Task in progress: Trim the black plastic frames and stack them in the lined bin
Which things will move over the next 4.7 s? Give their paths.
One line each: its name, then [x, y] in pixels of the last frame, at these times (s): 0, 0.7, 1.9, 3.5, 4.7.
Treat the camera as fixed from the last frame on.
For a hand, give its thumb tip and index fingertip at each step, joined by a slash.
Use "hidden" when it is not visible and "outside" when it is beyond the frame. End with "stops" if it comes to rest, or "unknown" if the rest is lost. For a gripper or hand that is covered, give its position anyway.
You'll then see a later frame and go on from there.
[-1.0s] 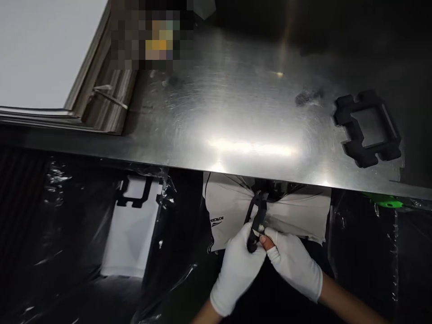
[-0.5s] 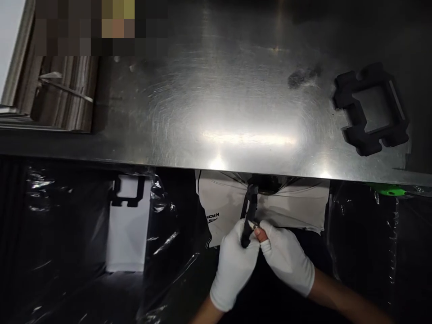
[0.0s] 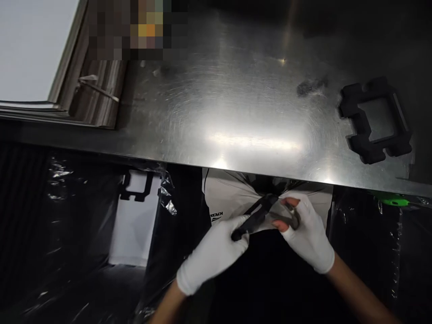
black plastic frame: [255, 217] [225, 213] [238, 225] [186, 192] [264, 141]
metal trimming knife and file: [285, 214] [261, 225] [266, 244] [307, 207] [293, 140]
left hand: [249, 234]/[261, 227] [245, 211]/[249, 218] [258, 241]/[248, 246] [125, 232]/[182, 250] [242, 141]/[243, 180]
right hand: [271, 219]/[273, 207] [260, 228]/[255, 221] [266, 243]/[267, 246] [302, 210]/[295, 213] [302, 147]/[299, 147]

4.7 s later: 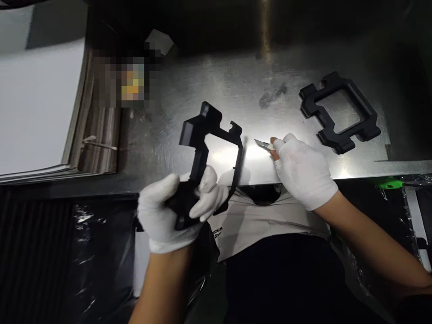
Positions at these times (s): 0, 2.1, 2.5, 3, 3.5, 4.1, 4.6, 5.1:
black plastic frame: [209, 164] hidden [203, 244] [194, 243] [190, 241] [183, 237] [185, 240] [186, 245]
metal trimming knife and file: [267, 147] [260, 159] stops
white sponge block: [159, 42] [204, 195] [192, 229] [183, 242] [180, 234] [171, 215] [189, 175] [173, 248]
right hand: [273, 152]/[275, 152] [183, 200]/[159, 185] [197, 241]/[157, 237] [189, 243]/[142, 244] [183, 239]/[143, 237] [173, 238]/[140, 235] [173, 207]/[153, 194] [185, 264]/[128, 271]

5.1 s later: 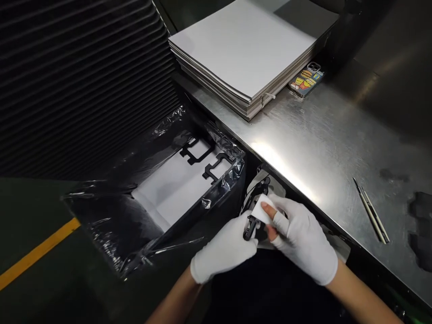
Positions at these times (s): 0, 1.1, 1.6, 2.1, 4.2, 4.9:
black plastic frame: [255, 212] [262, 218] [254, 204] hidden hidden [183, 205]
black plastic frame: [421, 229] [421, 229] [421, 229] [421, 229] outside [274, 216]
metal trimming knife and file: [372, 212] [372, 212] [372, 212] [372, 212] [372, 212] [376, 191]
white sponge block: [264, 210] [272, 228] [262, 229] [271, 210] [279, 100] [279, 100]
left hand: [256, 240]/[263, 230] [261, 246]/[265, 243] [255, 236]/[257, 226] unknown
right hand: [267, 230]/[258, 204] [276, 245]/[272, 220] [270, 242]/[268, 220] [275, 231]/[268, 214] [421, 239]/[429, 229] [379, 198]/[374, 199]

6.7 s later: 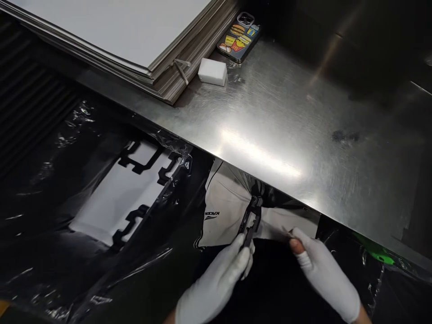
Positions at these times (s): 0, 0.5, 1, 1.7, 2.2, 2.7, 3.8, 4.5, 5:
black plastic frame: [243, 228] [233, 230] [235, 231] [231, 230] [230, 230] hidden [283, 161] [283, 166] [290, 166]
metal trimming knife and file: [289, 234] [259, 248] [259, 251] [255, 249] [258, 245] [321, 209] [344, 201] [324, 188] [377, 193]
right hand: [288, 239]/[291, 257] [258, 249]/[261, 260] [259, 251]/[265, 261] [257, 249]/[258, 259] [258, 245]/[259, 255] [333, 219]/[319, 220] [336, 193]/[322, 200] [311, 178]/[312, 200] [370, 191]/[359, 186]

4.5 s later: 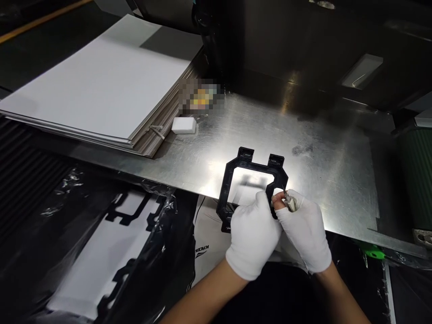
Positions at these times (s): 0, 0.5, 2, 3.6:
black plastic frame: [252, 189] [252, 189] [277, 176] outside
metal trimming knife and file: [288, 201] [338, 193] [268, 200] [333, 187]
left hand: [266, 206]/[267, 209] [273, 219]/[269, 216] [274, 202]/[274, 206] outside/[390, 310]
right hand: [273, 195]/[280, 214] [326, 194]/[323, 191] [275, 204]/[274, 206] outside

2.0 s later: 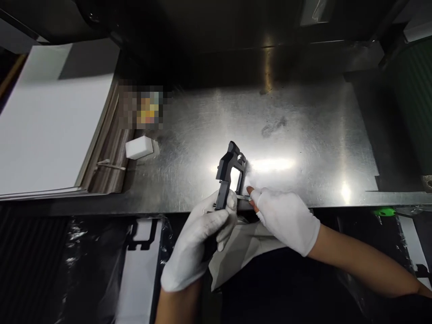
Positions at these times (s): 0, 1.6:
black plastic frame: [231, 177] outside
metal trimming knife and file: [246, 198] [292, 174]
left hand: [228, 212]/[237, 212] outside/[393, 286]
right hand: [255, 201]/[258, 200] outside

